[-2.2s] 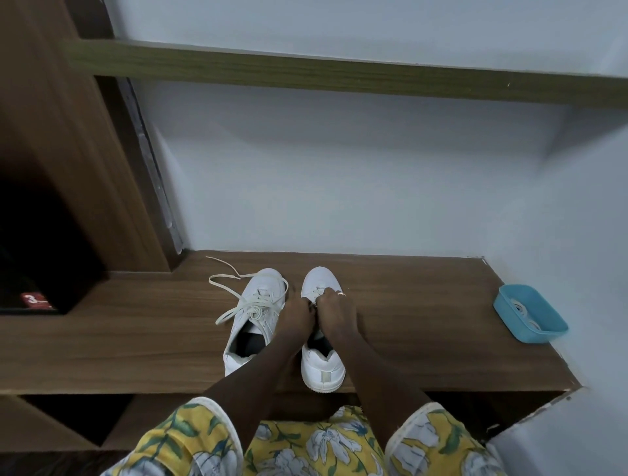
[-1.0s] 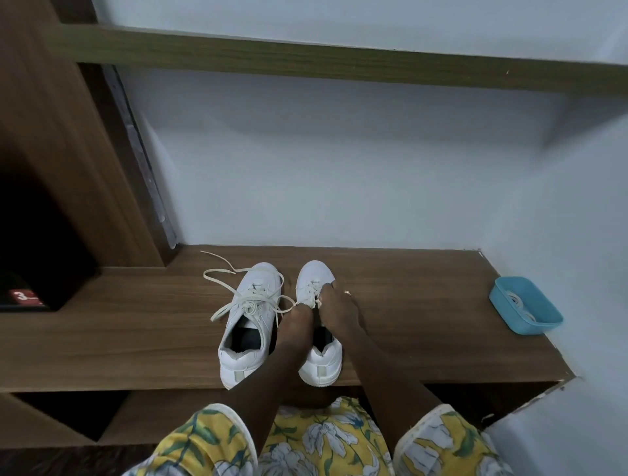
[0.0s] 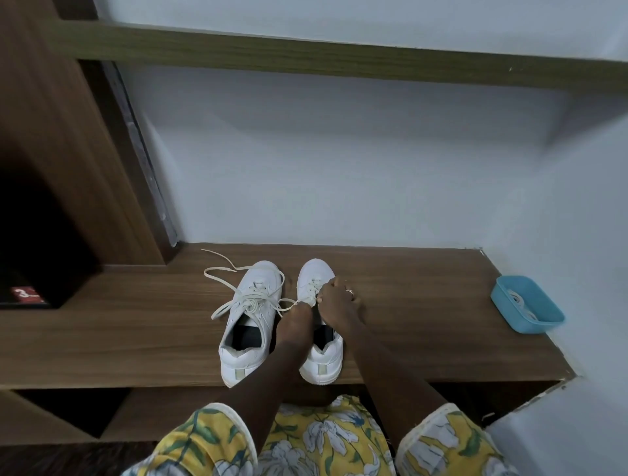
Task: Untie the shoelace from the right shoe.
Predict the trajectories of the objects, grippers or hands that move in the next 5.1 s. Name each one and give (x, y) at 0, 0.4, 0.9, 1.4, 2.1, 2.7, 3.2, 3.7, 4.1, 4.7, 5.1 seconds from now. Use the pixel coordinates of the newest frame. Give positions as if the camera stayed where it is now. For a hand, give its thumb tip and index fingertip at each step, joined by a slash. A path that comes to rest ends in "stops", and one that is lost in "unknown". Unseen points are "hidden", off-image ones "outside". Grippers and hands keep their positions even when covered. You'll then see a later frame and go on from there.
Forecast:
off-white shoelace: (314, 293) (323, 297) (317, 294) (322, 297) (318, 295) (327, 299) (322, 296) (319, 296) (328, 300) stops
left hand: (303, 315)/(305, 315) (300, 315)/(303, 313) (301, 314)/(304, 316) (299, 315)/(303, 314) (299, 317)/(303, 316) (298, 316)/(303, 315) (298, 316)/(302, 314) (311, 311)/(292, 301) (304, 313)/(295, 314) (300, 314)/(302, 314) (299, 314)/(301, 313)
right hand: (324, 295)/(324, 289) (355, 297)/(360, 296) (328, 295)/(326, 295) (349, 295)/(355, 296) (331, 299)/(326, 297) (369, 300)/(374, 295) (332, 296)/(329, 287) (330, 298)/(328, 294) (376, 301)/(378, 298) (340, 302)/(335, 298) (376, 297)/(381, 296)

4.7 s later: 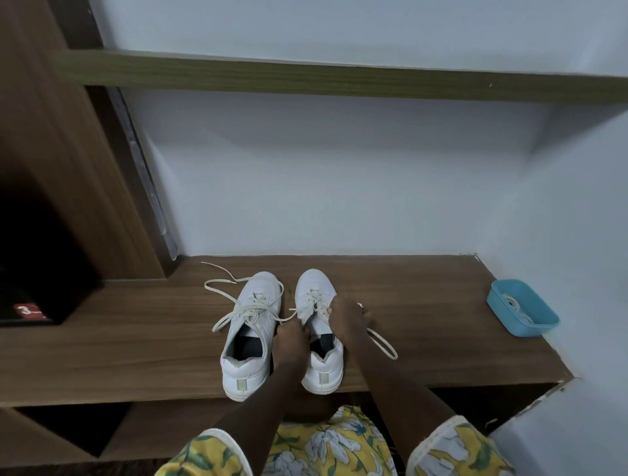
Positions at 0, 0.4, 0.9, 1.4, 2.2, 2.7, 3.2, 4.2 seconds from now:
left hand: (300, 323)/(302, 323) (299, 323)/(300, 322) (311, 308)/(305, 316) (305, 309)/(299, 309) (303, 312)/(304, 316) (302, 318)/(303, 315) (309, 327)/(304, 317) (305, 324)/(303, 318)
right hand: (339, 310)/(333, 306) (373, 304)/(378, 303) (333, 298)/(329, 293) (318, 299)/(315, 302) (331, 303)/(329, 307) (322, 299)/(319, 297) (349, 307)/(340, 309) (351, 316)/(351, 314)

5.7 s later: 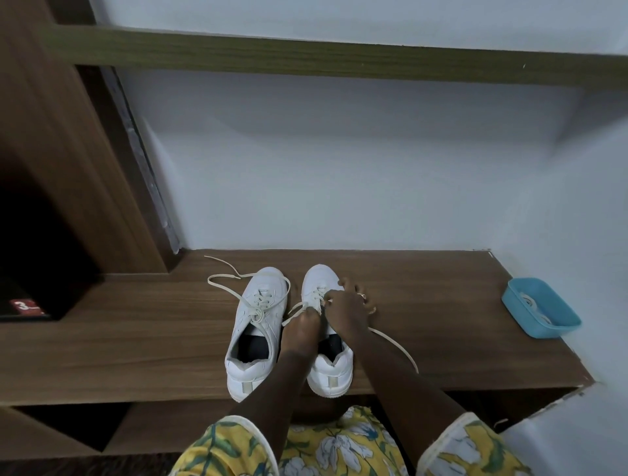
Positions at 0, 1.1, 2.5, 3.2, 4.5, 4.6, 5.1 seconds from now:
off-white shoelace: (324, 298) (331, 301) (331, 302) (343, 305) (373, 324) stops
left hand: (309, 319)/(311, 315) (304, 320)/(309, 314) (303, 319)/(308, 313) (304, 320)/(309, 314) (314, 313)/(312, 315) (317, 303)/(314, 305) (326, 297)/(327, 302)
right hand: (330, 300)/(323, 298) (344, 293)/(347, 290) (340, 300)/(343, 295) (380, 297)/(381, 295) (341, 313)/(342, 311) (344, 313)/(343, 306) (344, 313)/(344, 306)

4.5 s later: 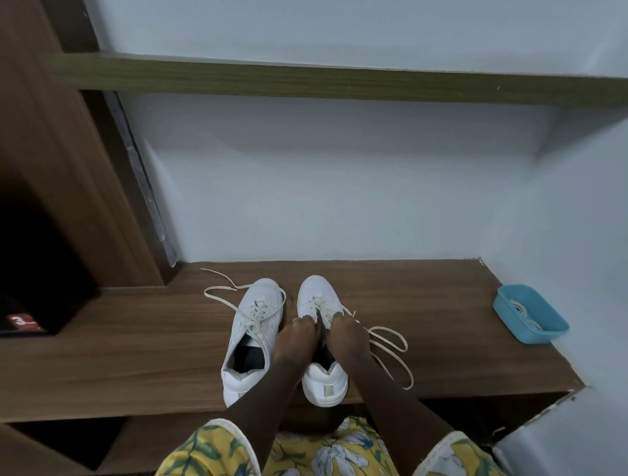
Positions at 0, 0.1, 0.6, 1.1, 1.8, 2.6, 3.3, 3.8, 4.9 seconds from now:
off-white shoelace: (367, 333) (367, 332) (368, 333) (366, 331) (365, 329) (361, 326) (343, 316) (348, 318) (348, 318)
left hand: (309, 322)/(307, 325) (312, 312)/(309, 315) (320, 307)/(321, 312) (317, 303)/(316, 307) (315, 305)/(318, 305) (321, 305)/(322, 306) (274, 299)/(273, 296) (312, 304)/(315, 302) (320, 301)/(319, 302)

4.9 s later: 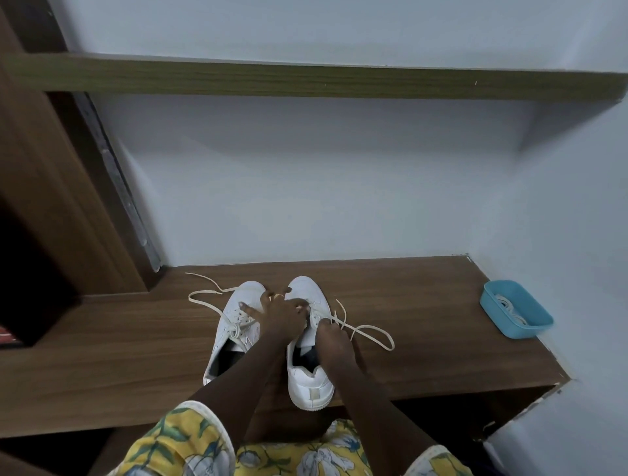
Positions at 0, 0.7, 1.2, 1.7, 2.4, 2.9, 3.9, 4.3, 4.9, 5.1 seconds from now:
off-white shoelace: (334, 319) (330, 318) (321, 315) (310, 312) (311, 313) (305, 312) (309, 313) (307, 312) (303, 309) (303, 309)
left hand: (305, 303)/(305, 303) (306, 307)/(310, 309) (288, 305)/(289, 304) (269, 303)/(261, 298) (298, 307)/(295, 308) (265, 303)/(253, 299) (295, 306)/(293, 303) (293, 308)/(287, 306) (257, 299)/(252, 301) (264, 303)/(260, 297)

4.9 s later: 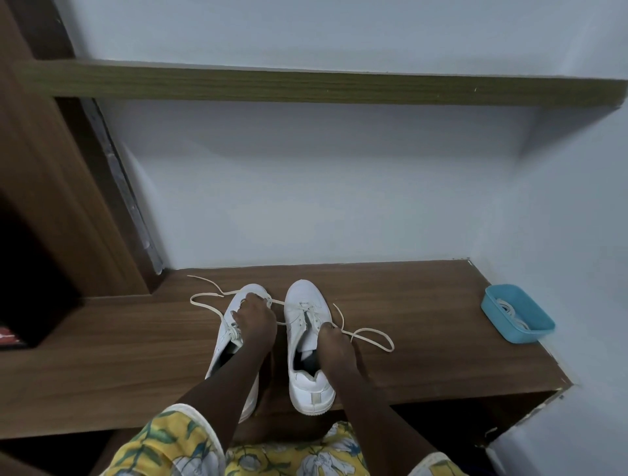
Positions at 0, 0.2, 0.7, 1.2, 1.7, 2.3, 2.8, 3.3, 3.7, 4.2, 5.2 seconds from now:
left hand: (258, 301)/(253, 304) (265, 306)/(262, 300) (260, 307)/(254, 298) (305, 304)/(307, 309) (302, 311)/(303, 309) (306, 314)/(299, 322) (302, 308)/(299, 298) (295, 344)/(297, 328) (276, 299)/(276, 295) (299, 307)/(299, 307) (298, 307)/(299, 309)

